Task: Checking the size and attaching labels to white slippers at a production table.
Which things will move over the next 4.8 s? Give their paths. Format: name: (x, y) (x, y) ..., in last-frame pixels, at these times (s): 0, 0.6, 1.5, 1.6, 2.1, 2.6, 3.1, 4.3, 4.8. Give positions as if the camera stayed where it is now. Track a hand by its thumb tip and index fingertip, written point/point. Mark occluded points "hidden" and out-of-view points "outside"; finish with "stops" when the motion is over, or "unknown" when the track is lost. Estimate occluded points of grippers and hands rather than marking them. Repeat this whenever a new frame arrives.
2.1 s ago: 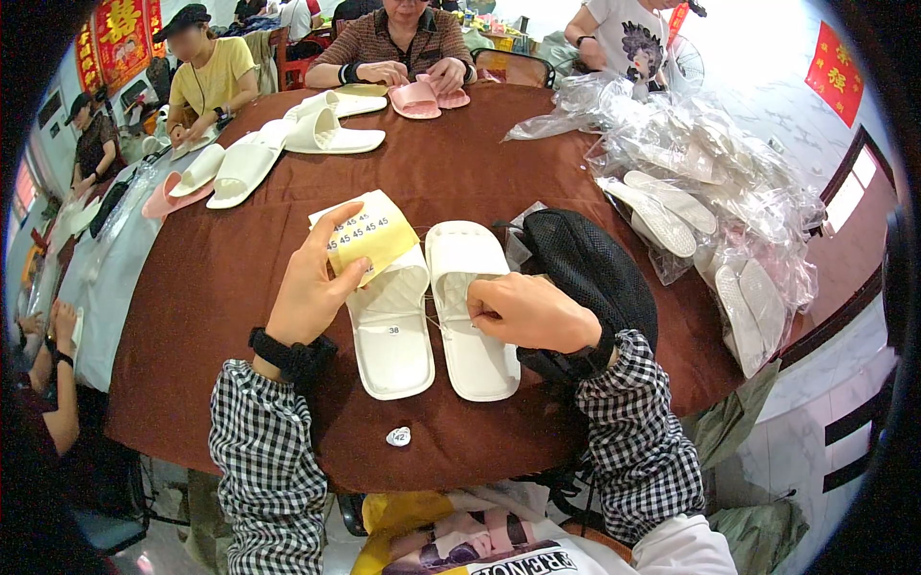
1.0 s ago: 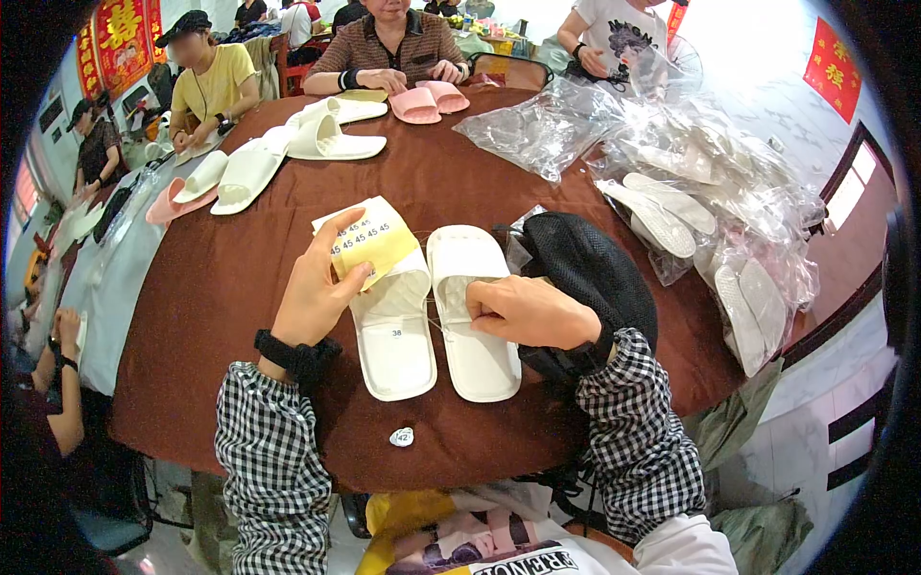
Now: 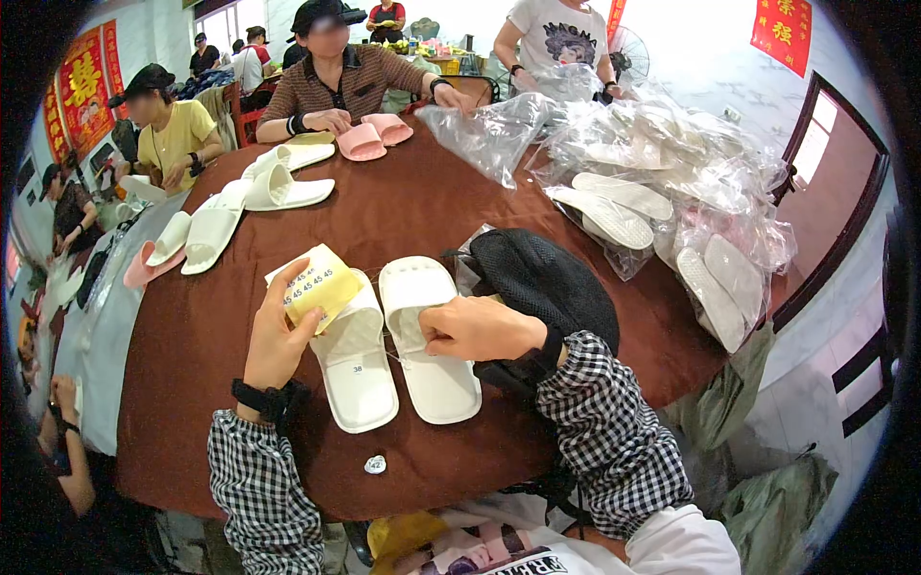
yellow size sticker sheets: (318, 286) (320, 287) (322, 285) (322, 285) (307, 277) (308, 278) (310, 285) (411, 281) (410, 283)
white slipper: (354, 356) (354, 356) (354, 356) (354, 356) (354, 356) (354, 356) (354, 356) (311, 332) (276, 335)
white slipper: (430, 341) (430, 341) (430, 341) (430, 341) (430, 341) (433, 340) (399, 336) (383, 326) (346, 318)
left hand: (319, 312)/(309, 263) (317, 314)/(308, 265) (322, 313)/(313, 263) (323, 313)/(313, 263) (309, 302)/(295, 256) (305, 292)/(299, 259) (301, 293)/(307, 256) (431, 425)/(442, 362) (368, 419)/(369, 375)
right hand: (433, 349)/(440, 337) (440, 349)/(442, 338) (460, 354)/(451, 351) (460, 355)/(450, 351) (440, 337)/(444, 334) (438, 310)/(436, 275) (424, 308)/(419, 267) (433, 273)/(414, 264) (428, 277)/(412, 269)

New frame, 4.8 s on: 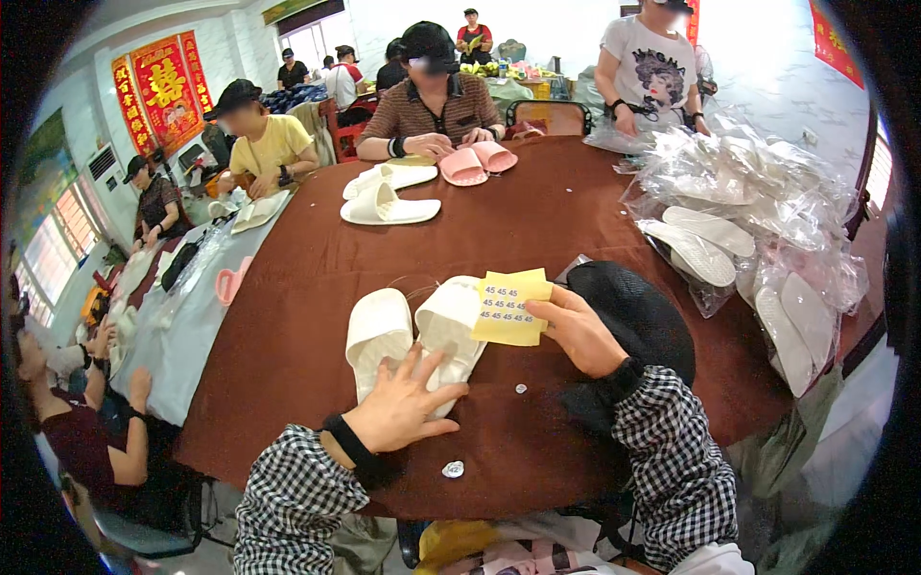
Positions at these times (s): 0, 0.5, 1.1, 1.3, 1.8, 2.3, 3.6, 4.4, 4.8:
yellow size sticker sheets: (511, 306) (505, 317) (502, 320) (502, 321) (503, 322) (484, 328) (487, 317) (480, 319) (466, 320)
white slipper: (380, 342) (293, 358) (228, 344) (222, 345) (232, 353) (203, 320) (201, 340) stops
white slipper: (449, 333) (361, 341) (280, 315) (273, 317) (281, 331) (231, 312) (217, 321) stops
left hand: (453, 428)/(461, 387) (359, 410)/(359, 372) (279, 360)/(261, 337) (275, 361)/(252, 337) (306, 390)/(282, 353) (232, 358)/(223, 333) (469, 338)/(475, 304) (470, 341)/(475, 329) (462, 341)/(463, 331)
right hand: (529, 302)/(513, 294) (522, 313)/(510, 305) (519, 317)/(509, 308) (518, 317)/(507, 310) (519, 320)/(511, 311) (495, 329)/(490, 320) (505, 315)/(498, 306) (497, 340)/(497, 319) (524, 305)/(520, 285)

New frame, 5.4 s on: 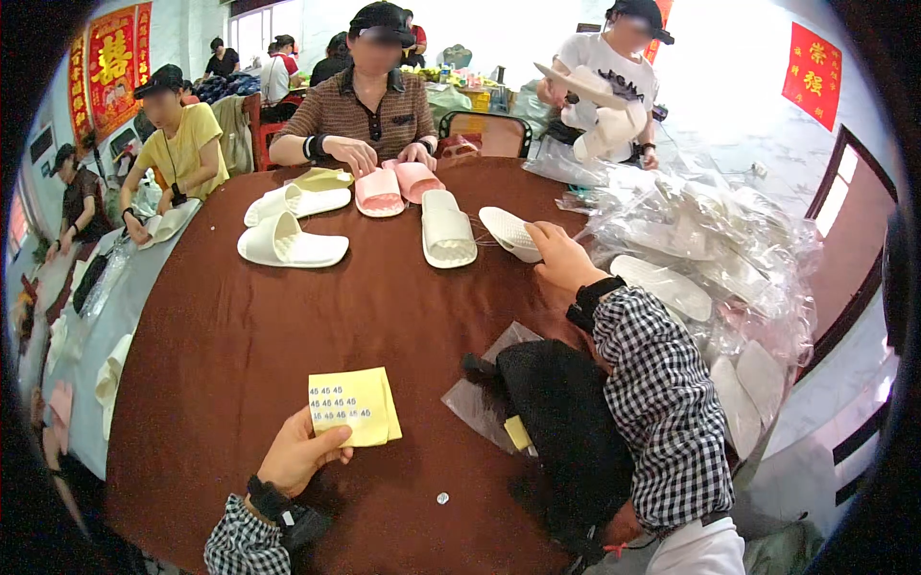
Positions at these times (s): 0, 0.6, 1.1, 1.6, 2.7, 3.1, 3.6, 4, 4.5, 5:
yellow size sticker sheets: (354, 407) (342, 407) (157, 343) (234, 342) (300, 366) stops
white slipper: (446, 230) (446, 230) (314, 374) (304, 470) (328, 501) stops
white slipper: (512, 234) (467, 236) (378, 181) (437, 381) (436, 402) (436, 402) (447, 414) (441, 442) (424, 479) (424, 479)
small round size sticker: (442, 497) (442, 497) (442, 497) (442, 497) (438, 491) (440, 492) (444, 364) (442, 403) (439, 449) (436, 492)
left hand: (345, 428)/(346, 414) (335, 429)/(337, 414) (171, 372)/(170, 354) (237, 364)/(241, 349) (298, 390)/(301, 374) stops
right hand: (537, 264)/(527, 227) (515, 230)/(502, 219) (415, 156)/(440, 128) (471, 366)/(463, 321) (449, 486)/(444, 479) (452, 485)/(448, 476) (460, 368)/(461, 361) (438, 372)/(437, 371) (434, 467)/(438, 458) (446, 485)/(452, 475)

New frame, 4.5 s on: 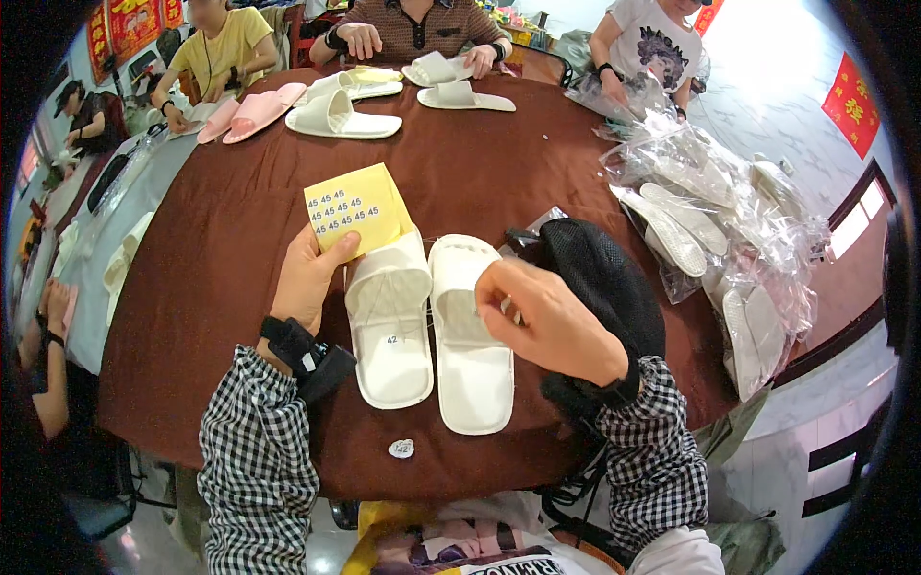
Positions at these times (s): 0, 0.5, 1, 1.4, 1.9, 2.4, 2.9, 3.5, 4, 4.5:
small round size sticker: (490, 305) (480, 353) (476, 355) (476, 356) (476, 356) (479, 360) hidden hidden hidden hidden
right hand: (491, 312)/(497, 301) (490, 347)/(497, 338) (486, 350)/(495, 339) (483, 355)/(493, 340) (493, 361)/(492, 347) (507, 371)/(493, 351) (509, 396)/(488, 357) (514, 393)/(486, 355) (518, 390)/(491, 354) (517, 384)/(489, 351)

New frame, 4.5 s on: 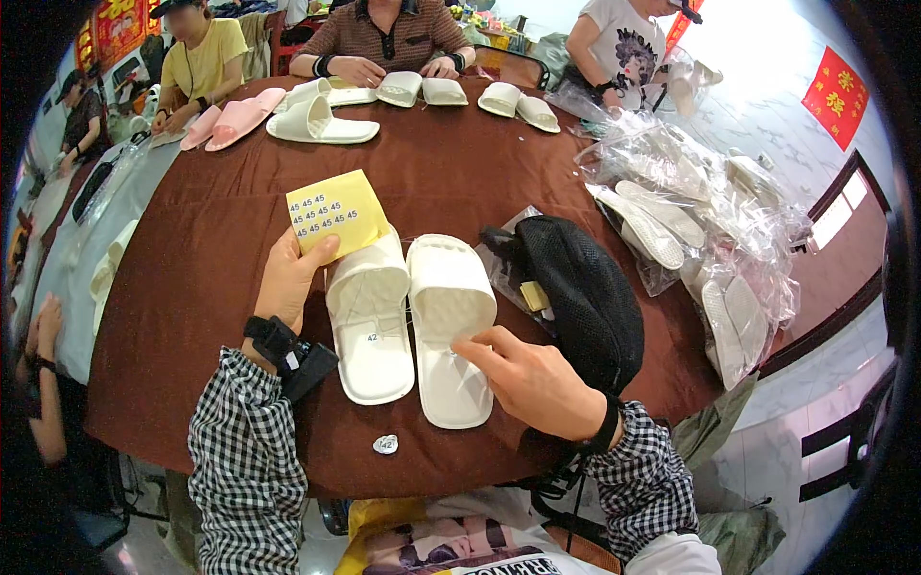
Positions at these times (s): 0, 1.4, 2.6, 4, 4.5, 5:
right hand: (498, 379)/(469, 346) (498, 378)/(468, 354) (484, 426)/(469, 337) (470, 343)/(474, 328) (468, 349)/(473, 340) (474, 350)/(475, 338)

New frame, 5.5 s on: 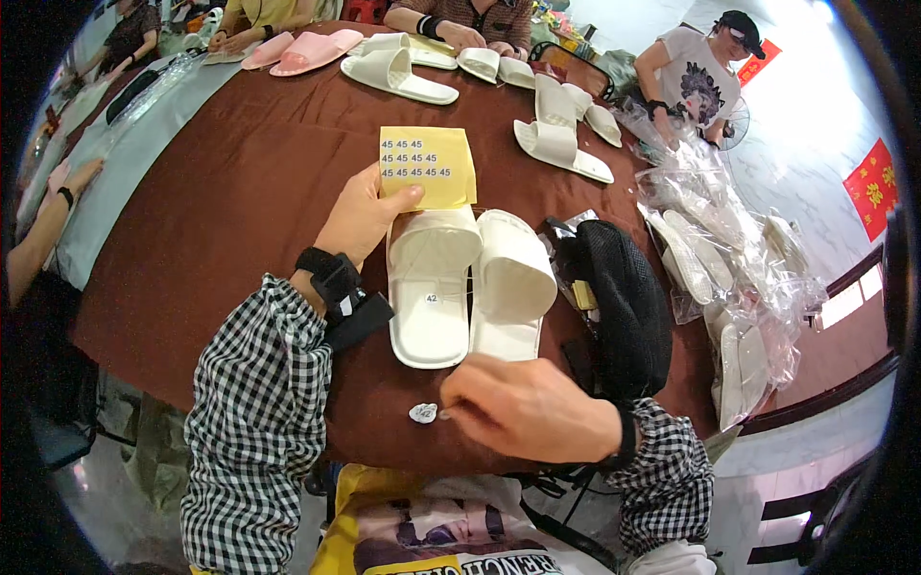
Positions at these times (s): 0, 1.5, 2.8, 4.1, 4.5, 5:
yellow size sticker sheets: (427, 168) (485, 215) (484, 253) (485, 232) (487, 222) (517, 238)
left hand: (422, 189)/(426, 174) (461, 248)/(467, 224) (458, 233)/(482, 217) (449, 226)/(468, 204) (447, 236)/(458, 247) (481, 281)/(487, 180)
right hand: (460, 416)/(464, 399) (515, 256)/(548, 179) (531, 274)/(526, 270) (545, 237)/(547, 220) (559, 251)/(549, 246) (557, 226)/(546, 225)

